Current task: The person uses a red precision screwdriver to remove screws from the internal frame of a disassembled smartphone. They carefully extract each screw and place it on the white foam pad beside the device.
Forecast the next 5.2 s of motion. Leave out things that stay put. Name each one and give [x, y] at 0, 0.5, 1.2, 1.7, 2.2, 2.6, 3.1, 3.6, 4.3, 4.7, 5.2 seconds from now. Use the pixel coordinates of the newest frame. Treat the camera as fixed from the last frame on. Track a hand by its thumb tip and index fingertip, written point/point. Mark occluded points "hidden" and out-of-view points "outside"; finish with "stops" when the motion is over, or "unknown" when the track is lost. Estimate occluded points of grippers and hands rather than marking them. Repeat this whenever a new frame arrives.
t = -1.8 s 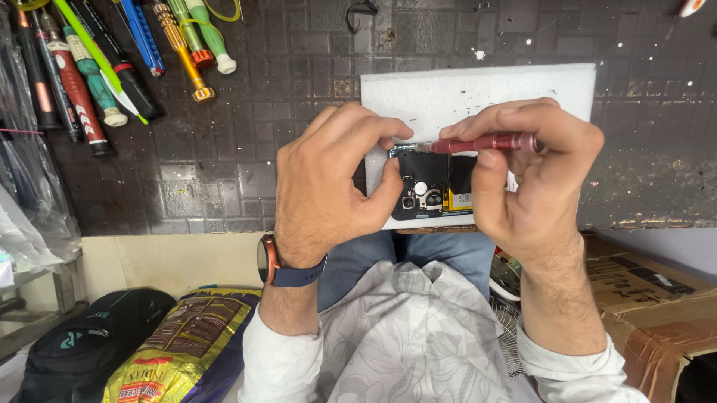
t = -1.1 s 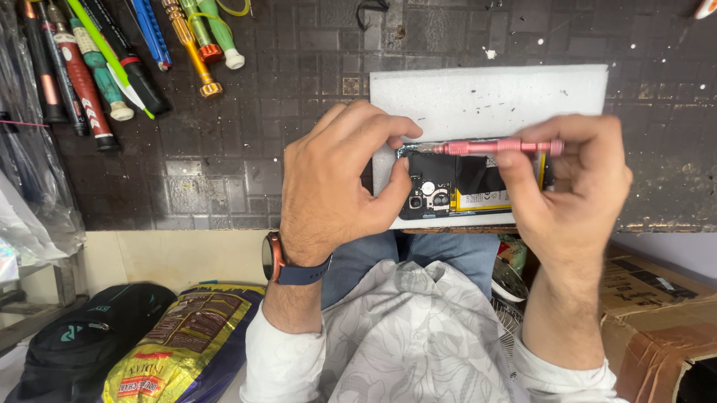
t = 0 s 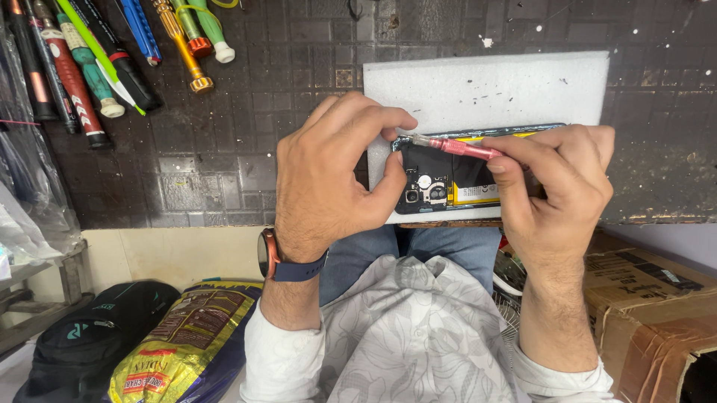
red precision screwdriver: [470, 151] [472, 152] [464, 159] [476, 154] [517, 151] [482, 143] [481, 136] [485, 136] [479, 135] [451, 146] [438, 142]
opened black smartphone: [474, 171] [474, 171] [471, 173] [476, 169] [478, 168] [476, 170] [476, 169] [477, 169] [476, 169] [442, 189] [425, 175]
right hand: [480, 151]/[492, 145] [483, 154]/[496, 145] [470, 166]/[483, 155] [480, 161]/[496, 149] [544, 150]/[623, 141] [505, 160]/[563, 127] [493, 154]/[546, 122] [502, 152]/[554, 119] [492, 153]/[540, 119] [428, 176]/[490, 145] [446, 154]/[448, 122]

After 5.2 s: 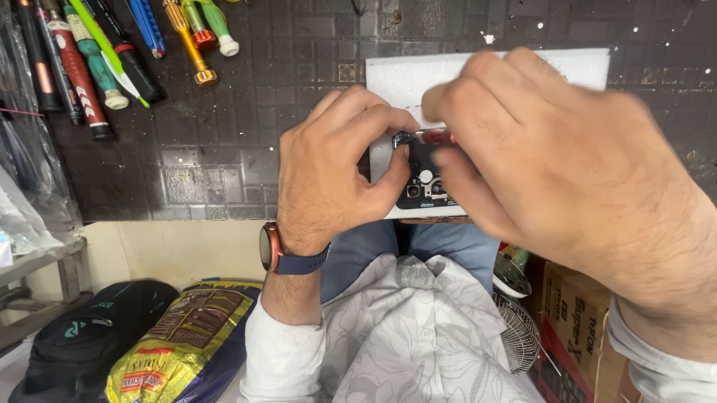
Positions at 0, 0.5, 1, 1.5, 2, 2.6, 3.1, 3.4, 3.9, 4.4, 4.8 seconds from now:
red precision screwdriver: [439, 137] [425, 136] [429, 134] [518, 106] [473, 144] [456, 145] [531, 124] [517, 120] [551, 158] [545, 163] [550, 167]
opened black smartphone: [426, 171] [436, 173] [449, 172] [476, 169] [468, 169] [464, 168] [476, 166] [475, 168] [510, 176] [545, 100] [552, 102]
left hand: [400, 152]/[406, 130] [400, 150]/[405, 128] [399, 150]/[405, 128] [403, 150]/[406, 130] [395, 146]/[403, 125] [390, 146]/[405, 118] [379, 149]/[404, 119] [380, 146]/[409, 122] [371, 139]/[409, 124] stops
right hand: [447, 148]/[450, 116] [442, 139]/[467, 116] [440, 137]/[452, 117] [519, 100]/[545, 62] [478, 152]/[492, 138] [472, 158]/[479, 140] [501, 203]/[544, 109] [494, 199]/[535, 109] [533, 199]/[527, 162] [565, 118]/[566, 139] [588, 139]/[579, 141]

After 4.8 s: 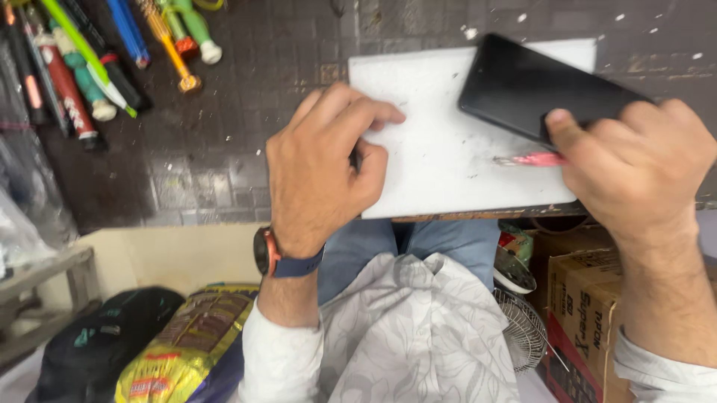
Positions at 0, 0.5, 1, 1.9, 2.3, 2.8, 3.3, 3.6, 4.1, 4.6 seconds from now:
red precision screwdriver: [544, 160] [549, 177] [557, 191] [538, 143] [518, 124] [577, 142] [551, 146] [554, 153] [522, 147] [700, 107]
opened black smartphone: [543, 95] [557, 103] [572, 111] [460, 157] [458, 157] [448, 175] [452, 197] [443, 219] [448, 187] [457, 158]
white foam pad: [470, 133] [470, 133] [470, 133] [470, 133] [470, 133] [470, 133] [470, 133] [470, 133] [470, 133] [470, 100]
left hand: [363, 143]/[392, 119] [363, 146]/[394, 121] [359, 148]/[392, 123] [412, 186]/[377, 102] [425, 197]/[404, 82] [409, 201]/[378, 128] [407, 208]/[391, 178] [388, 213]/[381, 202] [416, 196]/[387, 165] [438, 143]/[393, 114]
right hand: [581, 130]/[573, 133] [592, 137]/[570, 128] [595, 146]/[577, 133] [496, 186]/[498, 160] [486, 160]/[496, 121] [552, 162]/[561, 126] [531, 159]/[542, 131] [527, 172]/[541, 143] [519, 162]/[538, 153] [664, 137]/[627, 148]

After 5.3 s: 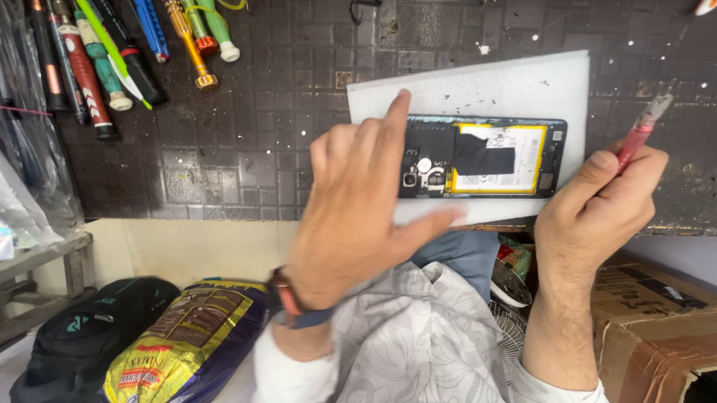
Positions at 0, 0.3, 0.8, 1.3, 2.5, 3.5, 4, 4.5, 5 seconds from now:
red precision screwdriver: [636, 139] [629, 139] [669, 168] [584, 176] [573, 70] [613, 216] [605, 214] [604, 233] [615, 181]
left hand: [456, 219]/[396, 99] [417, 231]/[402, 98] [423, 221]/[397, 103] [499, 158]/[521, 166] [434, 131]/[452, 147] [444, 186]/[461, 189] [449, 187]/[466, 187] [454, 189]/[468, 185] [379, 161]/[461, 184]
right hand: [612, 155]/[600, 171] [606, 156]/[599, 175] [631, 186]/[620, 185] [513, 162]/[545, 150] [524, 128]/[542, 98] [566, 197]/[623, 198] [546, 189]/[586, 197] [531, 194]/[551, 191] [573, 179]/[625, 184]

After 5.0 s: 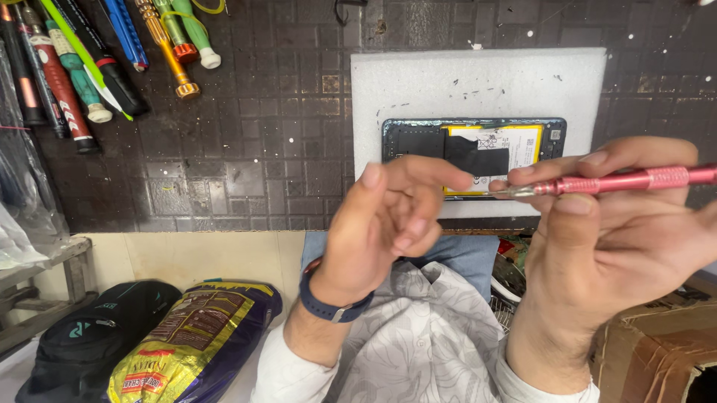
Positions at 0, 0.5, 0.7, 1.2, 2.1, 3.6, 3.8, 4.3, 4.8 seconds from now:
red precision screwdriver: [616, 182] [525, 179] [500, 185] [490, 185] hidden [453, 214] [452, 214] [458, 210] [569, 146]
left hand: [371, 166]/[456, 188] [359, 119]/[373, 120] [361, 115]/[373, 117] [360, 113]/[375, 115] [353, 117]/[368, 124] [349, 112]/[365, 122] [351, 113]/[364, 116] [352, 115]/[364, 117] [354, 116]/[368, 123]
right hand: [572, 181]/[627, 185] [475, 184]/[609, 171] [460, 190]/[568, 170] [447, 193]/[546, 170] [416, 216]/[414, 181] [439, 210]/[436, 208] [428, 223]/[465, 215] [436, 219]/[454, 207] [551, 152]/[653, 115]

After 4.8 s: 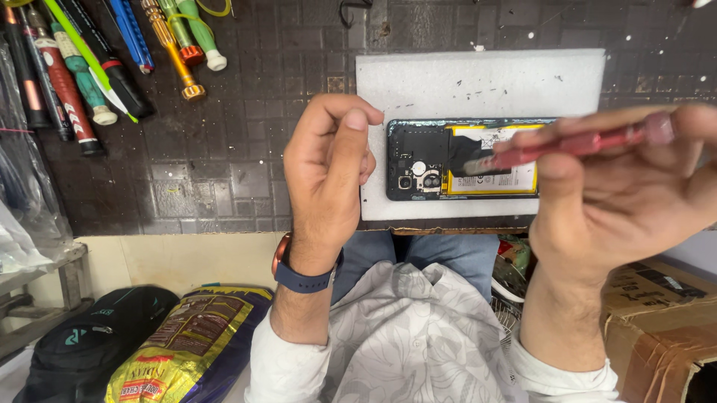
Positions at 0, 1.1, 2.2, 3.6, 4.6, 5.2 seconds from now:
red precision screwdriver: [571, 144] outside outside [489, 122] [487, 160] [491, 179]
opened black smartphone: [474, 158] [477, 159] [478, 160] [460, 174] [448, 175] [473, 150]
left hand: [357, 117]/[372, 124] [428, 142]/[431, 118] [391, 131]/[414, 83] [427, 226]/[400, 130] stops
right hand: [553, 151]/[653, 114] outside/[593, 23] outside [474, 131]/[539, 73] [456, 164]/[520, 123] [454, 170]/[505, 143]

